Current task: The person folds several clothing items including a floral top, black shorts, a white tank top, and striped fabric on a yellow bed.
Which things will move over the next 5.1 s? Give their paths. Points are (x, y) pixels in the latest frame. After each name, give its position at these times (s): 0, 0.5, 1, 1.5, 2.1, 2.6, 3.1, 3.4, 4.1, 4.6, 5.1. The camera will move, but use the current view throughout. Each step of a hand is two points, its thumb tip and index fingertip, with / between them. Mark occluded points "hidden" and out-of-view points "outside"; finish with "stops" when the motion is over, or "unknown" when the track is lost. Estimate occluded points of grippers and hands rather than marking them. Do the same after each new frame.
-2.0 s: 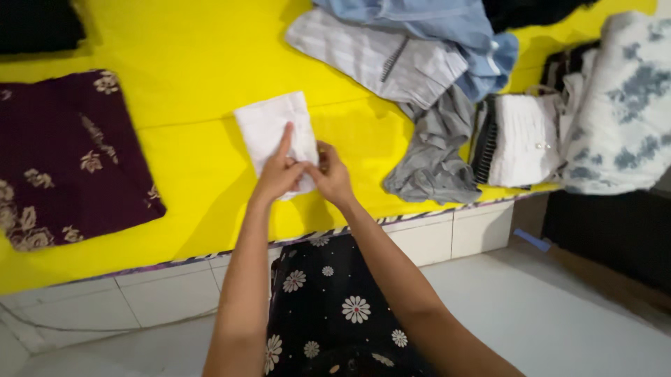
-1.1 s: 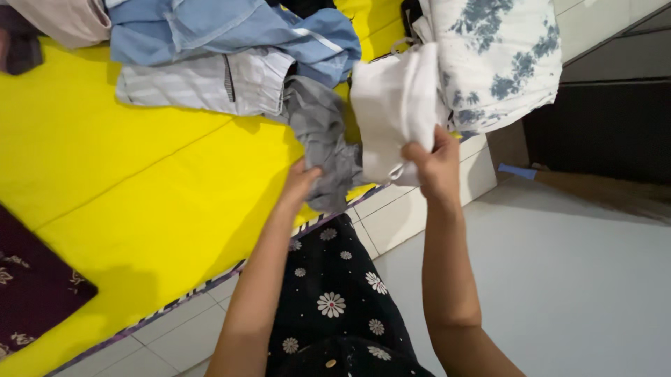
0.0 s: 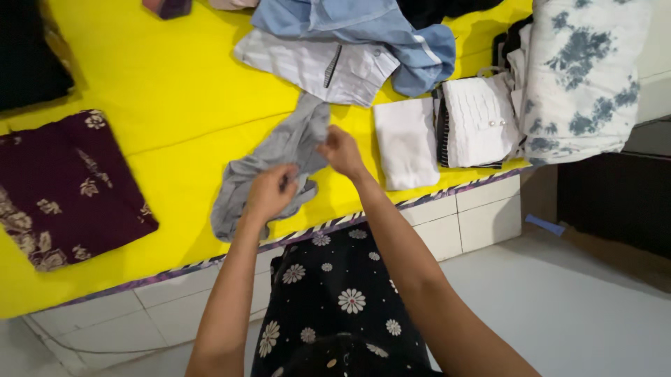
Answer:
gray tank top: (275, 168) (250, 166) (260, 183) (247, 115) (248, 149) (295, 176) (272, 99) (230, 85) (231, 109) (216, 81) (174, 122)
left hand: (292, 180)/(292, 170) (276, 172)/(277, 173) (251, 147)/(256, 149) (124, 92)/(154, 69) (139, 131)/(175, 111) (208, 176)/(231, 166) (155, 119)/(153, 117) (67, 77)/(45, 59) (167, 175)/(151, 169) (111, 143)/(104, 117) (164, 162)/(185, 104)
right hand: (321, 146)/(326, 136) (291, 167)/(287, 168) (284, 165)/(284, 165) (330, 126)/(346, 84) (274, 137)/(270, 107) (344, 196)/(341, 180) (354, 62)/(358, 36) (358, 69)/(334, 44) (333, 154)/(327, 140) (372, 85)/(366, 61) (228, 184)/(249, 162)

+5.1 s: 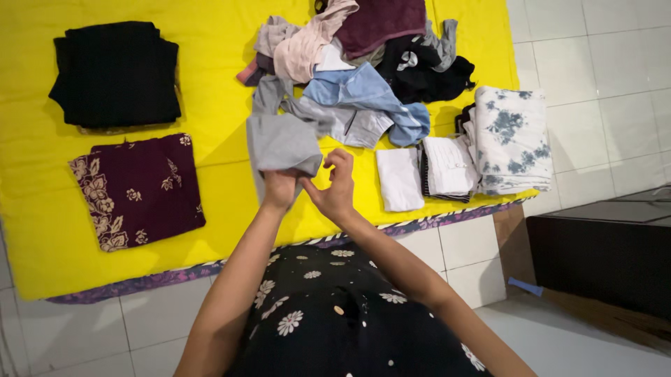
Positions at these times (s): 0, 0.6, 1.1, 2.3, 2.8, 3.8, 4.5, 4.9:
gray tank top: (281, 141) (321, 126) (316, 97) (280, 171) (287, 187) (286, 184) (287, 186) (269, 96)
left hand: (272, 161)/(285, 136) (237, 151)/(221, 143) (146, 88)/(143, 104) (214, 260)/(218, 257) (236, 203)/(233, 196) (236, 190)/(226, 188) (200, 183)/(200, 177) (124, 64)/(127, 60)
right hand: (306, 177)/(325, 161) (449, 114)/(448, 99) (484, 96)/(487, 80) (382, 207)/(385, 210) (328, 172)/(329, 172) (346, 156)/(346, 151) (361, 138)/(361, 136) (401, 35)/(409, 32)

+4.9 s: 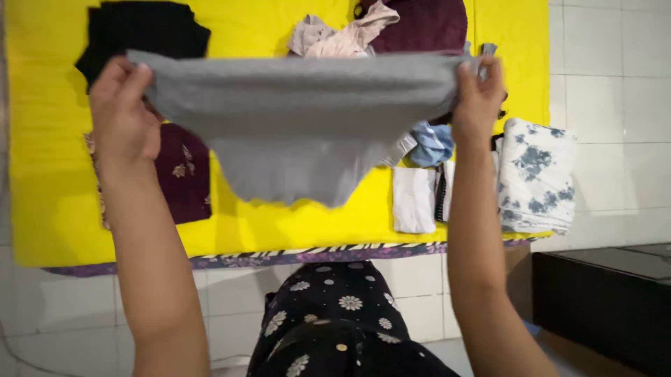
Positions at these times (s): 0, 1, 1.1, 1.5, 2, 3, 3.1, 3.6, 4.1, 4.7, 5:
gray tank top: (302, 120) (307, 213) (304, 215) (301, 219) (305, 223) (306, 200) (308, 197) (304, 205) (293, 206) (328, 202) (418, 212)
left hand: (150, 70)/(154, 66) (265, 242)/(264, 237) (302, 238)/(302, 233) (342, 248)/(346, 225) (338, 250)/(339, 229) (236, 208)/(235, 202) (246, 194)/(239, 195) (245, 210)/(240, 214) (281, 212)/(273, 198) (324, 216)/(327, 192) (392, 232)/(398, 219)
right hand: (456, 71)/(466, 69) (365, 210)/(364, 205) (352, 194)/(351, 188) (343, 188)/(340, 188) (335, 177)/(337, 175) (387, 192)/(385, 193) (378, 186)/(378, 187) (374, 198)/(376, 200) (300, 223)/(300, 202) (333, 206)/(338, 195) (402, 222)/(427, 200)

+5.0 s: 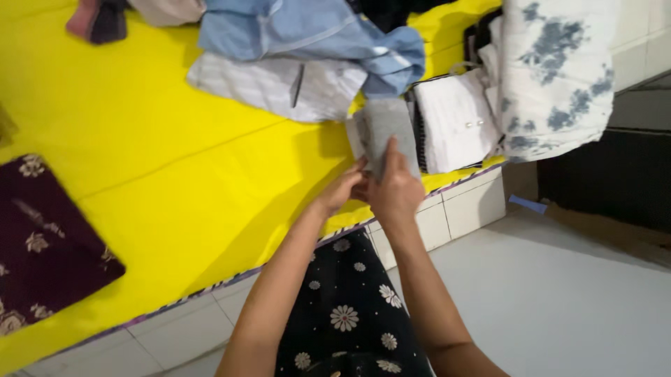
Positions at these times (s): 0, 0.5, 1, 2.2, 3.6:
small gray garment: outside outside outside (352, 68) (197, 224)
left hand: (356, 180)/(361, 155) (367, 96)/(369, 76) (393, 10)/outside (332, 83)/(348, 67) (241, 233)/(238, 227)
right hand: (363, 179)/(391, 139) (393, 110)/(404, 83) outside (422, 82)/(391, 89) (257, 229)/(265, 207)

